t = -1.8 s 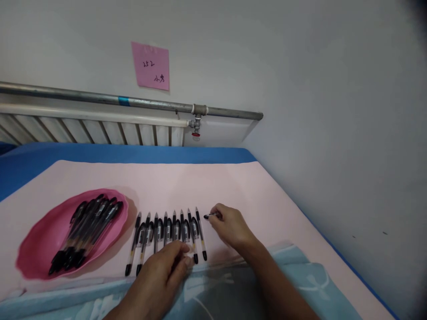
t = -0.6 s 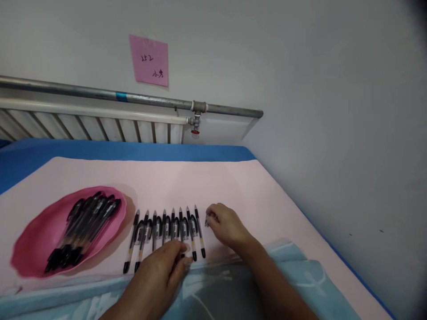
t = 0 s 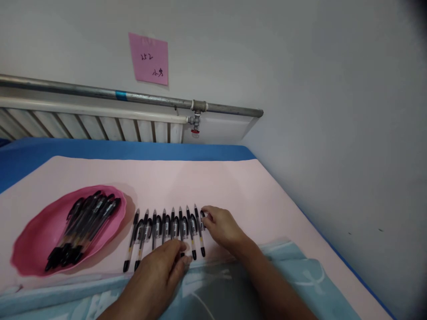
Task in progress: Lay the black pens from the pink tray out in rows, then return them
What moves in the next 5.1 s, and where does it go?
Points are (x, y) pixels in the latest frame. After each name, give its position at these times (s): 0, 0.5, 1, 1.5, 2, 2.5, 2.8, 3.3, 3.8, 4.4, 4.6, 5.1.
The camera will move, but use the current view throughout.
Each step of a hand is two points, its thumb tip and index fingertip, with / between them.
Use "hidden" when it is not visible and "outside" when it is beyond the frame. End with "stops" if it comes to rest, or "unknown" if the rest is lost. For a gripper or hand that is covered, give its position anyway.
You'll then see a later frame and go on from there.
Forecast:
black gel pen: hidden hidden hidden (104, 208) (174, 239) (171, 232) (180, 239) (172, 231) (174, 245) (215, 221) (214, 226) (208, 228)
clear and black pen cap: hidden hidden hidden (127, 189) (186, 228) (181, 217) (185, 226) (215, 202) (182, 233) (215, 210) (213, 215) (214, 211)
left hand: (187, 255)/(189, 256) (183, 248)/(189, 248) (103, 215)/(101, 218) (125, 204)/(122, 206) (181, 237)/(182, 249) (175, 237)/(173, 245) (182, 241)/(183, 251) (177, 234)/(180, 230) (175, 231)/(173, 224) (171, 225)/(180, 229) (173, 227)/(181, 232) (175, 229)/(183, 236)
right hand: (206, 217)/(199, 213) (204, 214)/(198, 210) (203, 210)/(198, 208) (200, 208)/(196, 210) (188, 214)/(182, 229) (218, 194)/(214, 204) (181, 223)/(177, 240) (206, 204)/(205, 207) (174, 243)/(183, 252) (214, 213)/(213, 220) stops

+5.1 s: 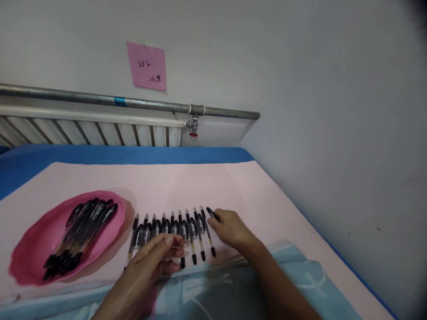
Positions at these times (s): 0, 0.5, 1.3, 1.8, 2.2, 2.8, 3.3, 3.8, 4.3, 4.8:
black gel pen: hidden hidden hidden hidden hidden hidden (133, 220) (177, 245) (172, 239) (170, 265)
clear and black pen cap: hidden hidden hidden hidden hidden hidden (142, 197) (187, 230) (213, 210) (183, 234)
left hand: (173, 233)/(182, 240) (175, 236)/(182, 242) (182, 243)/(187, 248) (182, 245)/(187, 249) (112, 212)/(115, 211) (74, 220)/(77, 222) (137, 216)/(137, 222) (182, 242)/(185, 245) (176, 237)/(179, 236) (179, 241)/(178, 229)
right hand: (211, 217)/(212, 226) (214, 215)/(216, 223) (215, 213)/(209, 209) (214, 216)/(208, 213) (215, 208)/(212, 210) (213, 210)/(211, 213) (202, 211)/(199, 217) (186, 221)/(189, 237) (210, 203)/(207, 213) (179, 236)/(182, 244)

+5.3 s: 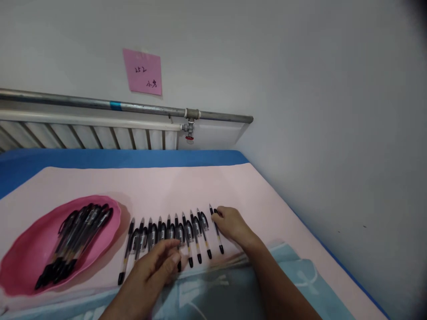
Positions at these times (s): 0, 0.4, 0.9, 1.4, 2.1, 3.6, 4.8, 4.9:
clear and black pen cap: (217, 212) (215, 215) (217, 212) (215, 221) stops
black gel pen: hidden hidden hidden hidden hidden (170, 250) (168, 262) (178, 254)
left hand: (178, 251)/(181, 244) (179, 253)/(181, 244) (177, 254)/(180, 246) (180, 257)/(182, 247) (136, 223)/(142, 225) (174, 243)/(170, 254) (174, 243)/(172, 229) (176, 247)/(177, 233)
right hand: (216, 214)/(218, 221) (213, 217)/(213, 224) (214, 213)/(211, 214) (217, 218)/(212, 215) (221, 207)/(218, 212) (179, 232)/(174, 228) (172, 242)/(175, 254) (183, 231)/(186, 240)

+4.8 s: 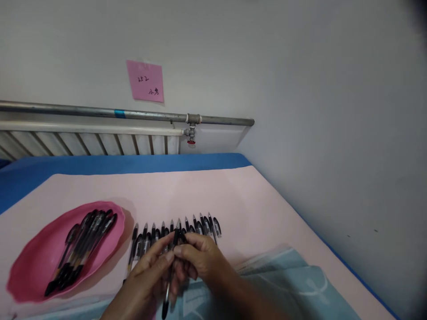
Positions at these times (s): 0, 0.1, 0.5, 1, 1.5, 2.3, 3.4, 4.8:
black gel pen: (171, 268) (181, 260) (229, 231) (223, 232) stops
clear and black pen cap: (183, 238) (190, 229) (230, 217) (223, 220) (225, 218) (226, 220) (222, 224) (222, 224)
left hand: (177, 249)/(175, 235) (179, 253)/(180, 239) (179, 251)/(183, 246) (177, 250)/(181, 248) (178, 252)/(182, 251) (178, 254)/(182, 253) (79, 230)/(79, 232) (190, 260)/(190, 280)
right hand: (174, 248)/(178, 260) (185, 237)/(188, 246) (229, 218)/(233, 226) (222, 222)/(224, 230) (222, 220)/(224, 229) (229, 218)/(226, 223) (226, 216)/(226, 220) (191, 241)/(194, 255)

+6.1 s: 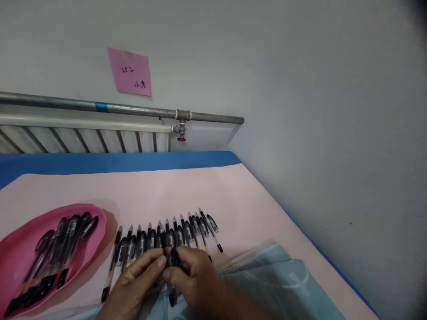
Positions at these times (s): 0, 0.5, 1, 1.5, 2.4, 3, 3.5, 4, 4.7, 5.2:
black gel pen: (204, 238) (204, 238) (204, 238) (204, 238) (204, 238) (204, 238) (210, 232) (211, 238) hidden hidden
black gel pen: (167, 268) (221, 224) (218, 231) (217, 230) (217, 230) hidden hidden hidden hidden hidden
clear and black pen cap: (176, 258) (223, 224) (219, 227) (221, 219) (219, 224) (219, 222) hidden hidden hidden hidden
left hand: (168, 258)/(169, 250) (161, 251)/(168, 257) (160, 251)/(168, 259) (160, 253)/(164, 259) (155, 253)/(158, 255) (154, 249)/(156, 249) (156, 251)/(156, 251) (155, 256)/(156, 251) (157, 252)/(159, 249) (156, 249)/(161, 251)
right hand: (168, 268)/(174, 275) (222, 224)/(222, 229) (220, 229)/(220, 234) (221, 218)/(225, 226) (222, 217)/(220, 222) (216, 200)/(208, 201) (208, 206)/(198, 207) (209, 210)/(200, 213) (197, 217)/(184, 215) (195, 220)/(184, 219)

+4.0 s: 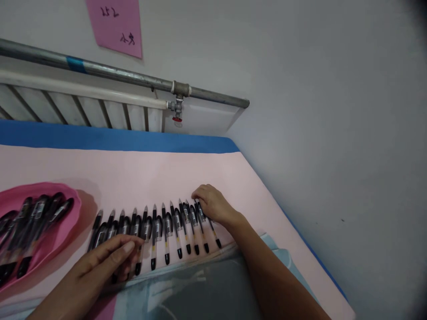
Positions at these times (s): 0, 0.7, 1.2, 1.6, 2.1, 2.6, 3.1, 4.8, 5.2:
left hand: (136, 247)/(139, 240) (137, 245)/(142, 239) (137, 241)/(144, 241) (126, 233)/(134, 234) (119, 233)/(129, 233) (118, 232)/(128, 231) (120, 233)/(129, 232) (124, 239)/(129, 231) (125, 239)/(133, 230)
right hand: (201, 198)/(192, 200) (187, 205)/(174, 202) (186, 208)/(174, 206) (175, 197)/(166, 196) (166, 201)/(160, 205) (167, 204)/(160, 208) (167, 205)/(159, 209) (194, 221)/(184, 214) (193, 221)/(185, 216)

